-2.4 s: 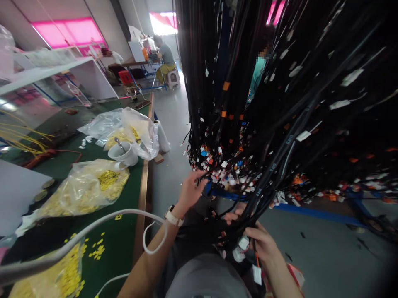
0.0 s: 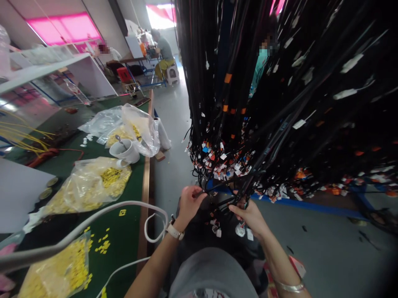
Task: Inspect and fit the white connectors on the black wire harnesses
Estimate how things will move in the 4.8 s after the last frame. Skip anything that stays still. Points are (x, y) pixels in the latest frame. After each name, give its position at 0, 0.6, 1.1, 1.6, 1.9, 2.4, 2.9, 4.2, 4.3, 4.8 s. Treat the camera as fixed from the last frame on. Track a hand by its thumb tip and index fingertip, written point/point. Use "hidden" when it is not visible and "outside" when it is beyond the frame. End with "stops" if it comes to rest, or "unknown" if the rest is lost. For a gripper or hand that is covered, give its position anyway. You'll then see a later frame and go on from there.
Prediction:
bunch of black wire harnesses with white connectors: (239, 222) (232, 225) (234, 221) (235, 220) (235, 227) (234, 233) (228, 226) (232, 220) (231, 217) (242, 217)
left hand: (205, 194)/(203, 193) (229, 238)/(226, 234) (212, 208)/(214, 212) (214, 209)/(211, 212) (221, 221)/(221, 227) (245, 226)/(243, 216) (234, 214)/(240, 217) (221, 200)/(225, 200) (217, 209)/(220, 208) (132, 281)/(144, 269)
right hand: (229, 205)/(232, 199) (226, 198)/(231, 205) (239, 196)/(241, 190) (239, 203)/(242, 194) (242, 201)/(240, 196) (233, 205)/(227, 204) (258, 206)/(250, 205) unknown

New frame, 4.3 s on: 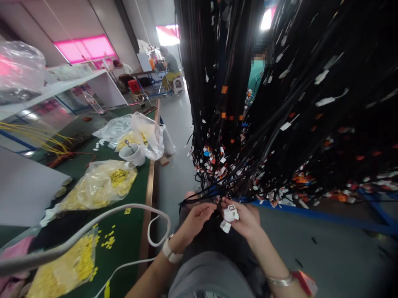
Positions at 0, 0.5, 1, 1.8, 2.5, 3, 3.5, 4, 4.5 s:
bunch of black wire harnesses with white connectors: (229, 216) (240, 218) (243, 221) (242, 220) (244, 214) (241, 216) (235, 216) (230, 216) (229, 216)
left hand: (214, 207)/(218, 208) (134, 268)/(145, 261) (106, 238)/(112, 228) (114, 235)/(114, 237) (108, 231)/(113, 236) (128, 224)/(124, 219) (214, 253)/(208, 275) (221, 209)/(222, 208) (220, 204)/(221, 207)
right hand: (223, 200)/(223, 201) (238, 203)/(238, 200) (241, 206)/(242, 203) (241, 204)/(242, 202) (243, 199)/(243, 198) (241, 200)/(236, 202) (235, 209)/(232, 202) (230, 206)/(227, 202) (229, 205)/(228, 202)

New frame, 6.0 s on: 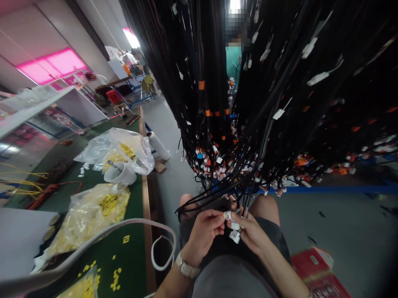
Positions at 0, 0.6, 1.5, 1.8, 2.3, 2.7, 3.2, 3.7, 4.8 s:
small yellow connector clip: (224, 215) hidden hidden hidden (229, 225) (228, 225) hidden hidden hidden
left hand: (226, 217)/(225, 217) (227, 217)/(225, 218) (232, 223)/(235, 221) (231, 225)/(235, 223) (231, 224)/(233, 219) (232, 224)/(234, 219) (215, 218)/(216, 213) (220, 227)/(221, 230) (227, 220)/(230, 215)
right hand: (231, 214)/(232, 208) (230, 216)/(231, 210) (231, 223)/(229, 210) (231, 224)/(229, 212) (231, 224)/(227, 211) (231, 223)/(228, 212) (234, 206)/(228, 209) (235, 200)/(227, 205) (229, 213)/(225, 210)

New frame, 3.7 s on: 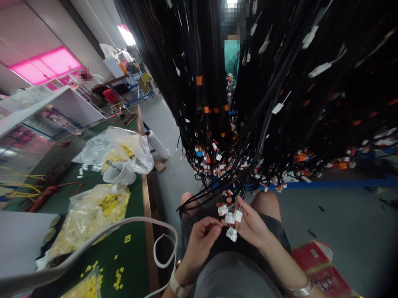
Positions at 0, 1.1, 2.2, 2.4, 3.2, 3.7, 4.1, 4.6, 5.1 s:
bunch of black wire harnesses with white connectors: (231, 219) (234, 223) (236, 222) (235, 222) (234, 224) (234, 224) (236, 227) stops
left hand: (221, 224)/(222, 227) (228, 217)/(231, 211) (220, 208)/(220, 206) (227, 210)/(227, 209) (231, 213)/(231, 214) (231, 215)/(228, 212) (231, 218)/(228, 214) (232, 218)/(225, 217) (233, 220)/(226, 221)
right hand: (236, 197)/(228, 202) (230, 210)/(226, 207) (233, 203)/(229, 206) (233, 204)/(229, 207) (232, 207)/(227, 206) (232, 208)/(227, 206) (231, 211)/(227, 212) stops

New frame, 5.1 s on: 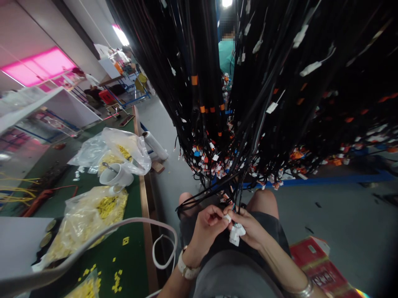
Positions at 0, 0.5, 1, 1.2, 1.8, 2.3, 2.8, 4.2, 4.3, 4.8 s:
left hand: (230, 219)/(224, 219) (229, 218)/(226, 217) (230, 218)/(226, 218) (228, 219)/(229, 218) (219, 213)/(222, 217) (223, 210)/(222, 216) (223, 209)/(222, 215) (223, 221)/(225, 206) (222, 220)/(224, 206) (222, 217)/(223, 204)
right hand: (228, 212)/(225, 214) (228, 209)/(225, 212) (229, 211)/(226, 212) (231, 211)/(227, 212) (226, 207)/(223, 210) (225, 205)/(223, 209) (225, 205)/(224, 211) (224, 211)/(220, 214) (225, 211)/(222, 217) (222, 210)/(220, 216)

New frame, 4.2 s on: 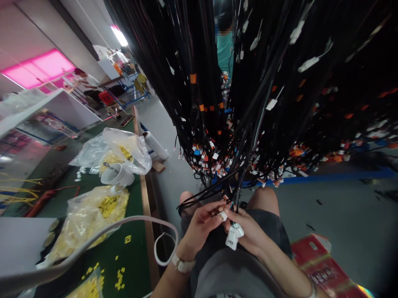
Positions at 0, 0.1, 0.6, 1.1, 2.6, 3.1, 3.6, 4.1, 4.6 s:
bunch of black wire harnesses with white connectors: (232, 229) (232, 229) (229, 228) (235, 212) (228, 216) (231, 216) (233, 219) (232, 215) (239, 214)
left hand: (224, 218)/(225, 203) (223, 217)/(225, 203) (222, 214)/(224, 202) (217, 208)/(220, 207) (227, 212)/(229, 215) (231, 226)/(225, 227) (234, 233)/(238, 213) (227, 228)/(233, 225) unknown
right hand: (225, 208)/(221, 211) (225, 208)/(223, 214) (222, 207)/(221, 213) (232, 193)/(236, 198) (227, 198)/(228, 208) (225, 201)/(225, 200) (226, 204)/(226, 199) (226, 201)/(226, 199) (232, 202)/(230, 200)

